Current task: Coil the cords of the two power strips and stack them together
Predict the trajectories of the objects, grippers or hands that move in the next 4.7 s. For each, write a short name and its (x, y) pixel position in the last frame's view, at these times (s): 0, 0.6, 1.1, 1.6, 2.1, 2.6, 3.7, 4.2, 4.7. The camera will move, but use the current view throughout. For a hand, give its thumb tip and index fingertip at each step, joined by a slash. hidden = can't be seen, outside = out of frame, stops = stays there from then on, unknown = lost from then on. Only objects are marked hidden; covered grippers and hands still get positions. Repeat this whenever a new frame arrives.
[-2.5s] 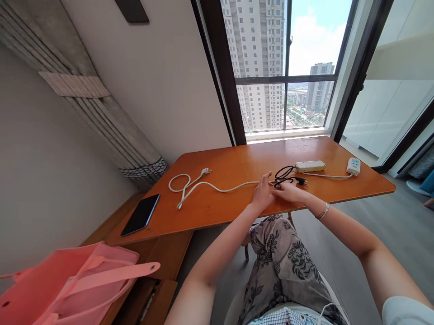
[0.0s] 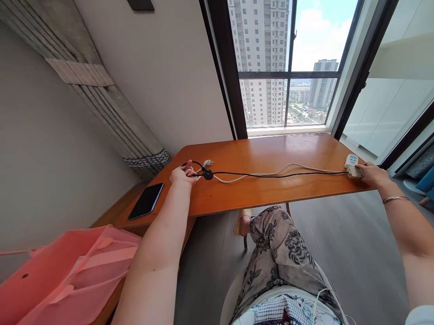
cream power strip with black cord: (359, 172) (366, 173) (370, 170) stops
left hand: (187, 165)/(184, 164) (200, 166)/(192, 165) (209, 168)/(202, 170) (218, 168)/(217, 165) (251, 179)/(252, 174) (249, 180)/(251, 178) (249, 182)/(251, 181) (247, 184)/(251, 179) (251, 180)/(252, 178)
right hand: (361, 177)/(353, 167) (369, 173)/(359, 168) (367, 171)/(358, 170) (319, 166)/(318, 163) (278, 183)/(280, 167) (282, 180)/(284, 179) stops

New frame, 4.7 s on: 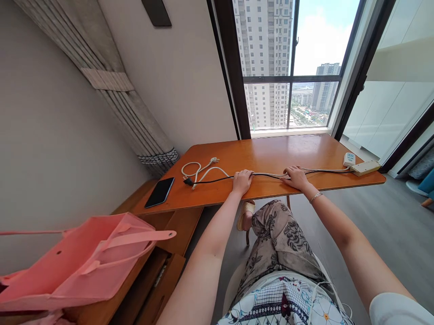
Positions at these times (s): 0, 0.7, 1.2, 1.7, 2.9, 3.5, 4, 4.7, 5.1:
cream power strip with black cord: (366, 168) (365, 167) (352, 170) (315, 171) (288, 176) (258, 174) (258, 178) (249, 182) (264, 175)
white power strip with white cord: (349, 160) (348, 159) (337, 159) hidden (287, 165) (259, 168) (261, 169) (263, 169) (265, 174)
left hand: (253, 175)/(254, 174) (252, 173)/(253, 171) (238, 166)/(236, 162) (236, 167)/(232, 165) unknown
right hand: (281, 177)/(284, 174) (278, 168)/(279, 171) (280, 130)/(281, 140) unknown

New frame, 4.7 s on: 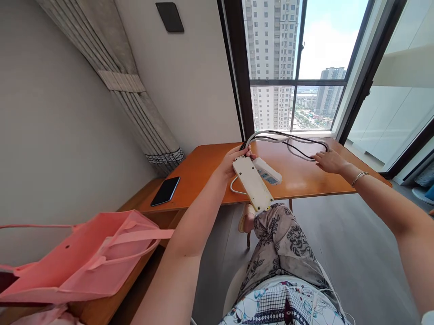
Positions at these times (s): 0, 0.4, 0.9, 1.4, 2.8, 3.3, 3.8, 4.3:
cream power strip with black cord: (253, 184) (269, 178) (276, 190) (270, 197) (272, 197) (273, 204) (272, 203) (268, 204)
white power strip with white cord: (267, 172) (269, 176) (273, 182) (276, 190) hidden hidden hidden hidden
left hand: (249, 147)/(250, 150) (269, 151)/(263, 153) (281, 162)/(280, 156) (284, 174)/(284, 167) (286, 176)/(286, 165) unknown
right hand: (315, 163)/(312, 159) (292, 173)/(297, 175) (267, 140)/(273, 144) (274, 140)/(275, 144) (280, 160)/(287, 154) (287, 167)/(282, 158) (282, 168)/(279, 169) (285, 167)/(289, 166)

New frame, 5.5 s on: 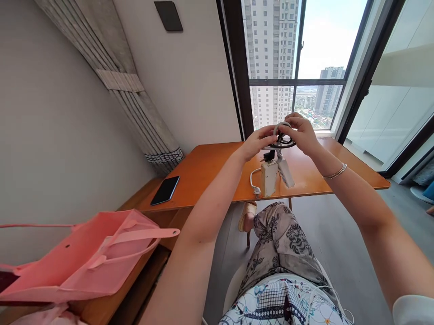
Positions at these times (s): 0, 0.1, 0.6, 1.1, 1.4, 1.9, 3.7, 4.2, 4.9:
cream power strip with black cord: (269, 178) (270, 179) (268, 188) (269, 182) (266, 181) (259, 180) hidden (255, 177) (210, 168)
white power strip with white cord: (285, 173) (287, 173) (287, 184) (284, 178) (281, 177) (275, 179) hidden (263, 177) (217, 168)
left hand: (279, 139)/(280, 131) (283, 148)/(282, 141) (285, 146)/(280, 149) (278, 132)/(277, 130) (272, 127)/(271, 128) (277, 128)/(270, 129) unknown
right hand: (276, 128)/(280, 133) (272, 132)/(276, 135) (273, 128)/(278, 131) (275, 132)/(278, 127) (272, 145)/(274, 135) (279, 152)/(281, 139) (283, 175)/(294, 167) (265, 183)/(269, 172) (272, 182)/(269, 178)

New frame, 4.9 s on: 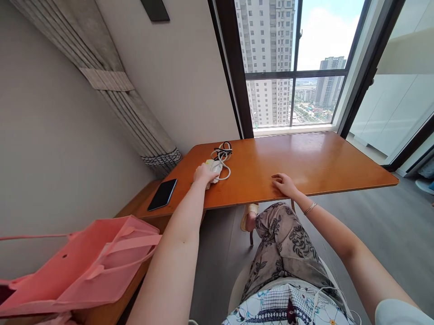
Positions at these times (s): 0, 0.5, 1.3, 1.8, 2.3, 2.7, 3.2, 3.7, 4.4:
cream power strip with black cord: (207, 170) (189, 180) stops
white power strip with white cord: (215, 169) (204, 171) (203, 175) stops
left hand: (218, 174)/(210, 167) (214, 173)/(202, 163) (253, 172)/(249, 168) (251, 172)/(250, 172) stops
right hand: (273, 182)/(270, 178) (272, 181)/(269, 180) (283, 177)/(285, 171) stops

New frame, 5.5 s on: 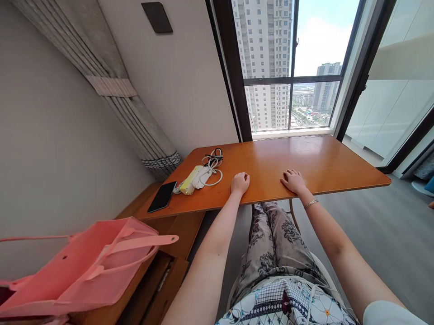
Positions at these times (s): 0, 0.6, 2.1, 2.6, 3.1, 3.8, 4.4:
cream power strip with black cord: (191, 180) (191, 180) (189, 184) (195, 180) (200, 176) (251, 171) (251, 175)
white power strip with white cord: (202, 177) (202, 177) (205, 174) (207, 174) (210, 174) (257, 176) (256, 180)
left hand: (247, 176)/(248, 178) (247, 176)/(248, 178) (211, 174)/(201, 167) unknown

